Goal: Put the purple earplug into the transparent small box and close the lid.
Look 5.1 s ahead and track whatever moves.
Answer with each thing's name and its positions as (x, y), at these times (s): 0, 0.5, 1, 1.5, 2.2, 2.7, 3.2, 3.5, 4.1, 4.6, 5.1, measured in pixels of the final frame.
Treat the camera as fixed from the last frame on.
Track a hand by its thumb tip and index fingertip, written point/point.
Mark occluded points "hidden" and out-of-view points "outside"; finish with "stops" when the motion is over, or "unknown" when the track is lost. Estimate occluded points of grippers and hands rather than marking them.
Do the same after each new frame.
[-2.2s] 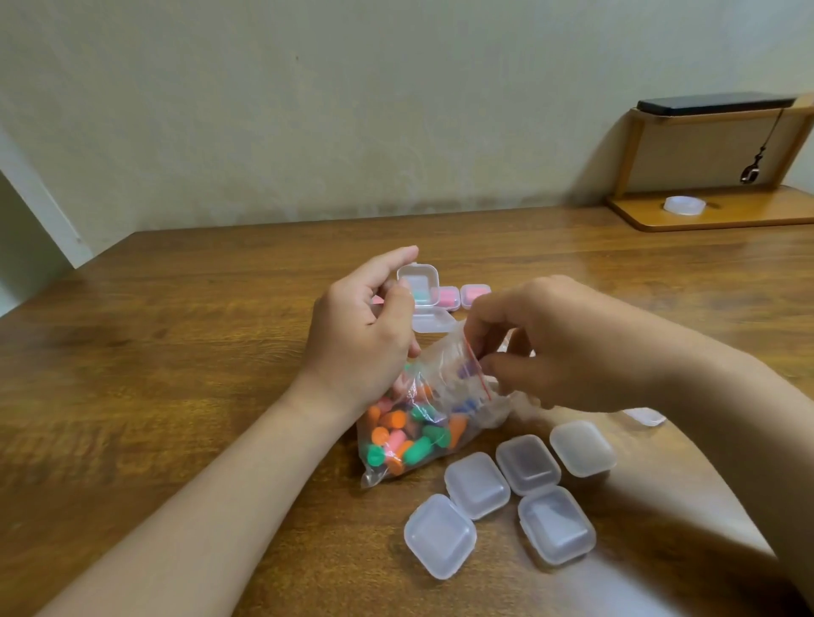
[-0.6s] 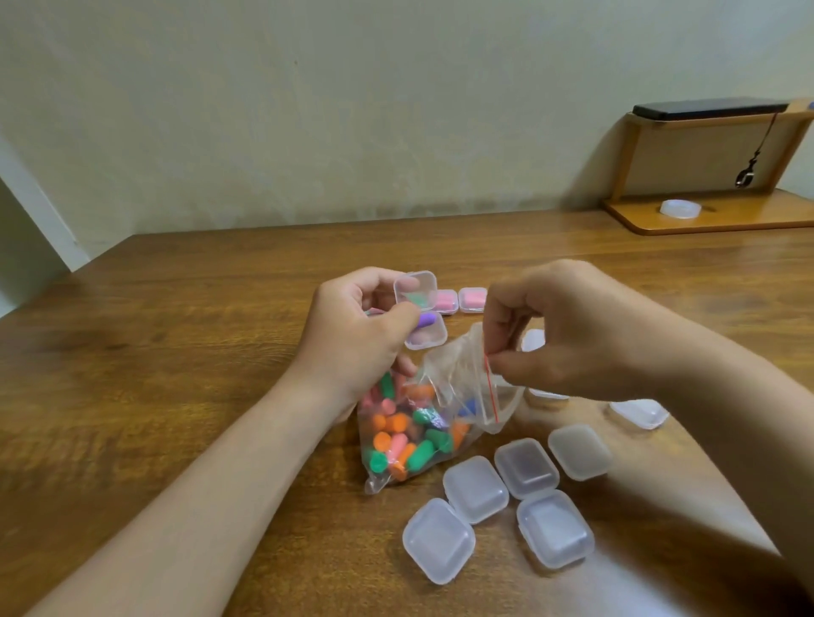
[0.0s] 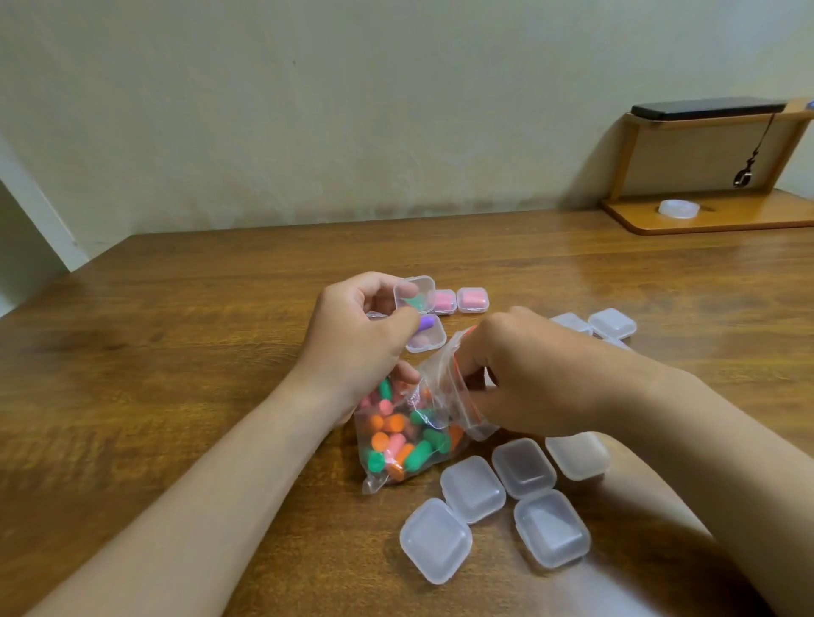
transparent small box: (420, 314) (421, 315) (420, 312) (430, 302) (437, 302) (440, 293) (451, 292) (452, 294) (453, 301) (496, 272) (514, 295)
purple earplug: (424, 323) (426, 322) (425, 319) (432, 309) (437, 312) (439, 299) hidden hidden hidden hidden hidden
purple earplug: hidden hidden (457, 368) (472, 300) (441, 328) (443, 312) hidden hidden hidden hidden hidden
left hand: (411, 309)/(418, 295) (411, 313)/(421, 295) (410, 306)/(418, 291) (422, 297)/(425, 279) (428, 300)/(436, 278) (451, 339)/(432, 263) (447, 304)/(455, 272) (445, 310)/(447, 276) (444, 313)/(448, 282) (344, 289)/(361, 244) (312, 270)/(333, 263)
right hand: (459, 388)/(459, 400) (456, 403)/(458, 402) (467, 356)/(459, 355) (479, 297)/(460, 289) (454, 323)/(437, 304) (467, 306)/(463, 292) (463, 302)/(441, 272) (456, 300)/(442, 280) (459, 307)/(439, 285) (506, 274)/(490, 246) (531, 301)/(515, 281)

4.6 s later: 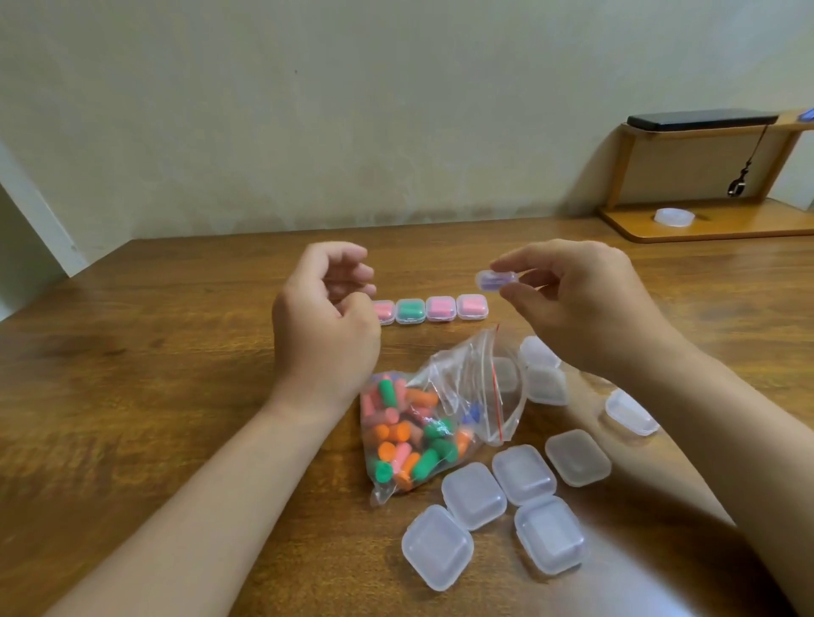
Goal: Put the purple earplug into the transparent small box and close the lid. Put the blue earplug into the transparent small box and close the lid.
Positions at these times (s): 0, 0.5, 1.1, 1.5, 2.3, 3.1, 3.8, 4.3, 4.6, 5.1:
transparent small box: (496, 280) (515, 302) (506, 306) stops
transparent small box: (538, 352) (538, 352) (538, 352) (538, 352) (538, 352) (488, 289) (462, 295) (455, 294) (455, 299) (452, 301)
left hand: (345, 296)/(363, 252) (314, 278)/(335, 271) (331, 277)/(351, 276) (346, 284)/(368, 280) (397, 301)/(408, 287) (445, 321)/(446, 290) (464, 319)/(441, 290) (454, 310)/(439, 288) (456, 317)/(438, 291) (459, 314)/(439, 265)
right hand: (506, 282)/(490, 254) (530, 308)/(514, 289) (521, 309)/(502, 294) (525, 311)/(497, 291) (530, 319)/(503, 309) (499, 263)/(480, 268) (480, 295)/(453, 270) (470, 318)/(443, 278) (473, 319)/(444, 280) (466, 323)/(442, 284)

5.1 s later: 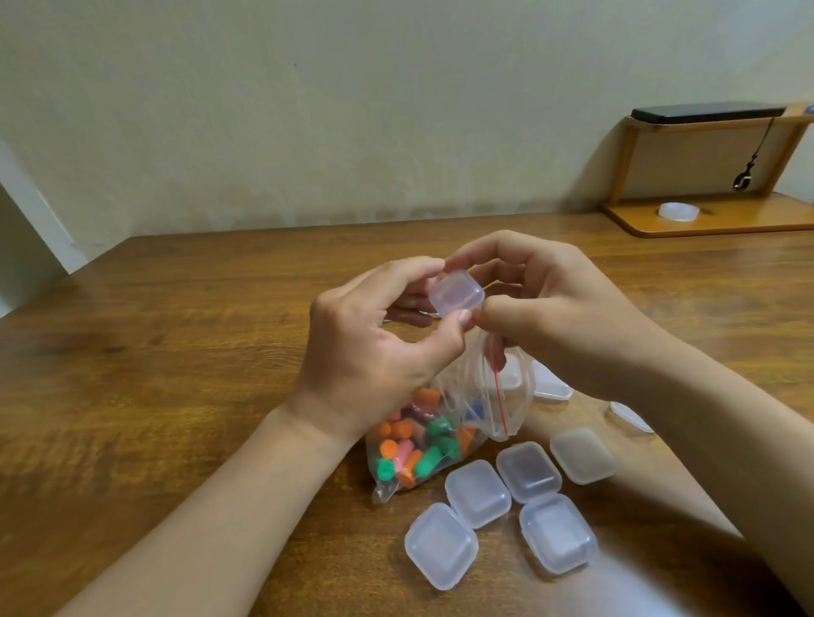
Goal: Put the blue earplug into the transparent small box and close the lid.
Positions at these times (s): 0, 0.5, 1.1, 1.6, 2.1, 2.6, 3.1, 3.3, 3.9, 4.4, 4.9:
transparent small box: (455, 295) (456, 296) (434, 285) (444, 299) (444, 303) (435, 295) (441, 301) (449, 309) (453, 298) (415, 301) (388, 305)
blue earplug: (474, 410) (474, 410) (474, 410) (474, 410) (466, 415) (482, 348) (489, 292) (463, 313) (442, 311) (426, 309) hidden
clear zip bag of colorful earplugs: (438, 424) (438, 424) (438, 424) (434, 419) (427, 424) (440, 407) (448, 418) (448, 418) (448, 418) (448, 418) (433, 418)
left hand: (463, 309)/(442, 259) (462, 305)/(443, 269) (405, 268)/(413, 244) (433, 299)/(428, 248) (435, 305)/(432, 251) (419, 298)/(421, 249) (423, 301)/(428, 247) (436, 308)/(437, 244) (454, 323)/(439, 261) (414, 307)/(411, 266) (389, 299)/(396, 297)
right hand: (470, 318)/(445, 278) (475, 316)/(443, 277) (490, 305)/(474, 279) (483, 398)/(483, 410) (478, 401)/(478, 404) (496, 351)/(486, 360) (498, 293)/(496, 291) (472, 316)/(466, 307) (463, 329)/(461, 317) (515, 373)/(524, 377) (479, 379)/(444, 389)

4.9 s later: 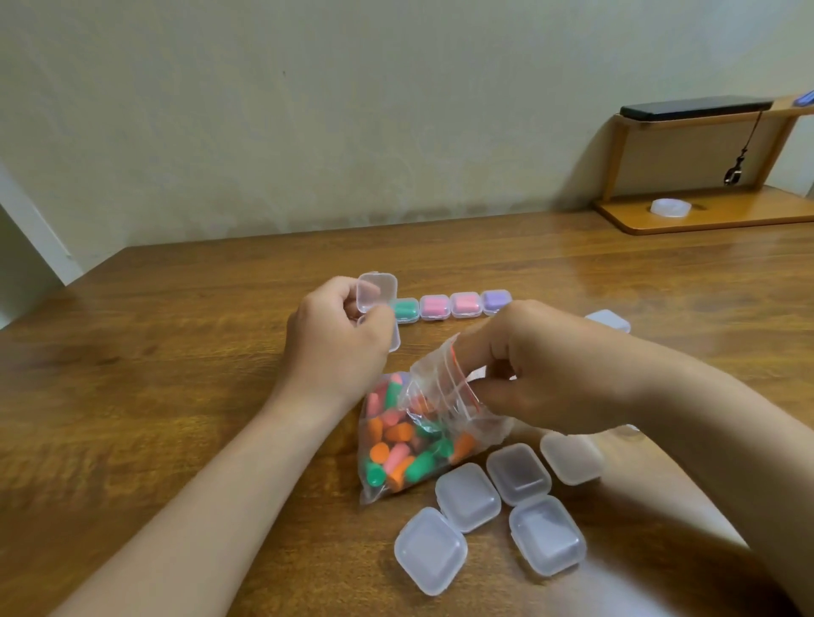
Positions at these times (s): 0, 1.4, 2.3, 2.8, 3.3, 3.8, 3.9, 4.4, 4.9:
transparent small box: (379, 309) (393, 355) (383, 342) (383, 337) (382, 336) (366, 327) (363, 327) (364, 303) (401, 302)
blue earplug: hidden (393, 365) (384, 340) (384, 337) (387, 336) (369, 330) (367, 330) (370, 304) (414, 302)
blue earplug: hidden hidden hidden hidden hidden (437, 344) (438, 343) (451, 355) (433, 372)
clear zip bag of colorful earplugs: (422, 422) (440, 416) (434, 389) (435, 383) (432, 382) (433, 374) (431, 374) (428, 381) (416, 412)
left hand: (379, 303)/(385, 301) (392, 355)/(406, 355) (386, 341)/(391, 326) (391, 334)/(389, 327) (392, 334)/(393, 325) (372, 331)/(374, 326) (367, 335)/(373, 327) (363, 288)/(371, 277) (405, 294)/(406, 278)
right hand: (468, 382)/(434, 393) (455, 371)/(439, 375) (424, 357)/(423, 359) (424, 355)/(416, 342) (425, 355)/(413, 341) (447, 351)/(440, 339) (444, 347)/(436, 336) (455, 356)/(434, 345) (444, 371)/(442, 372)

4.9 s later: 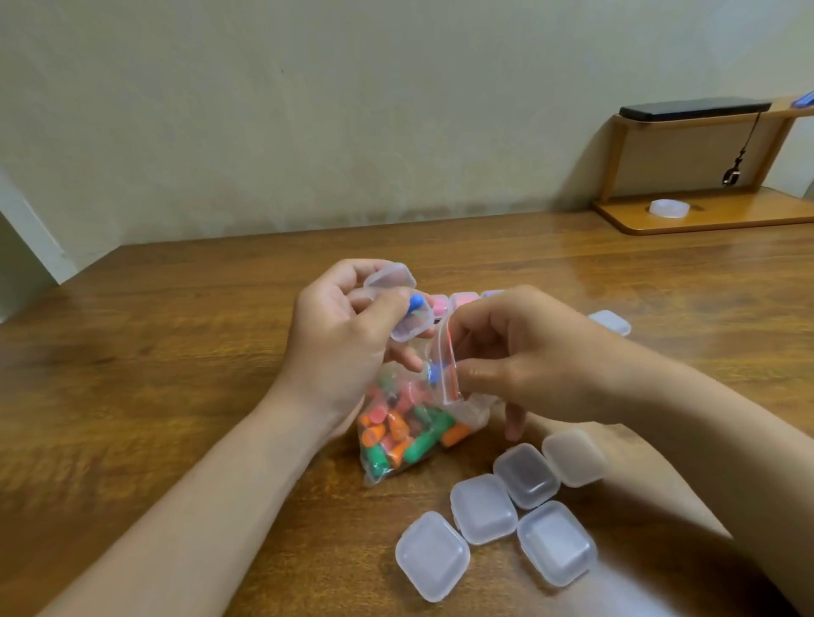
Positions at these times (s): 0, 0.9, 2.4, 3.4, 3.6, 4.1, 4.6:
transparent small box: (402, 302) (436, 311) (444, 298) (450, 301) (447, 301) (358, 322) (335, 337)
blue earplug: (415, 302) (430, 323) hidden hidden hidden hidden hidden
blue earplug: (434, 373) (448, 320) hidden hidden hidden hidden hidden
left hand: (406, 294)/(407, 278) (427, 325)/(449, 293) (446, 316)/(454, 282) (442, 314)/(440, 290) (440, 314)/(441, 289) (351, 331)/(355, 318) (325, 344)/(333, 333)
right hand: (445, 372)/(443, 372) (456, 320)/(445, 309) (458, 309)/(442, 281) (459, 309)/(447, 288) (457, 308)/(443, 288) (427, 329)/(406, 316) (420, 341)/(395, 328)

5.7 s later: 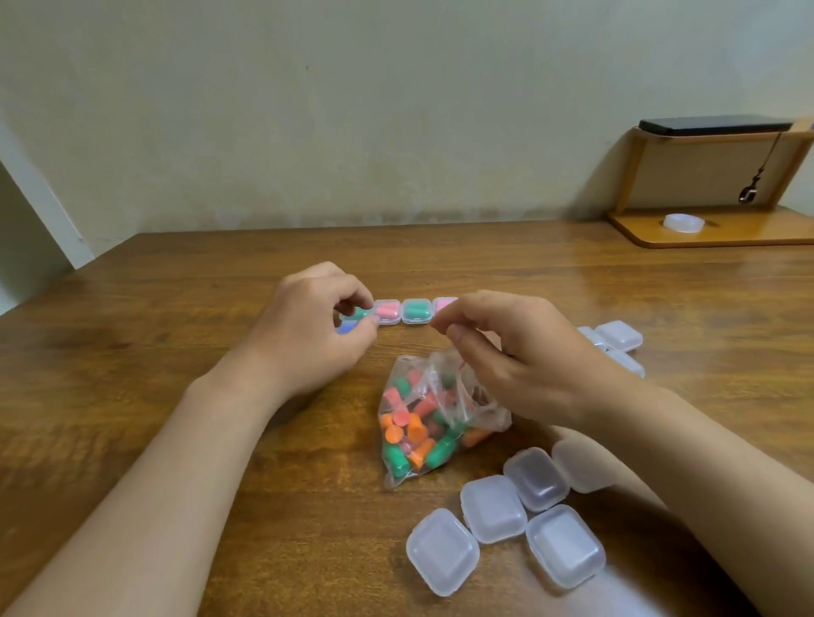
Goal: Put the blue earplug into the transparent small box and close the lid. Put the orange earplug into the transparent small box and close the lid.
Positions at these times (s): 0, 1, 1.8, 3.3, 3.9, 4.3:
transparent small box: hidden (514, 367) (486, 321) (454, 303) (443, 301) (447, 306)
left hand: (374, 317)/(374, 308) (477, 334)/(479, 340) (485, 318)/(487, 298) (434, 286)/(430, 266) (449, 318)/(414, 266) (445, 319)/(416, 270)
right hand: (452, 326)/(430, 321) (493, 369)/(473, 312) (490, 339)/(470, 278) (476, 332)/(459, 277) (491, 360)/(497, 356) (489, 378)/(465, 391)

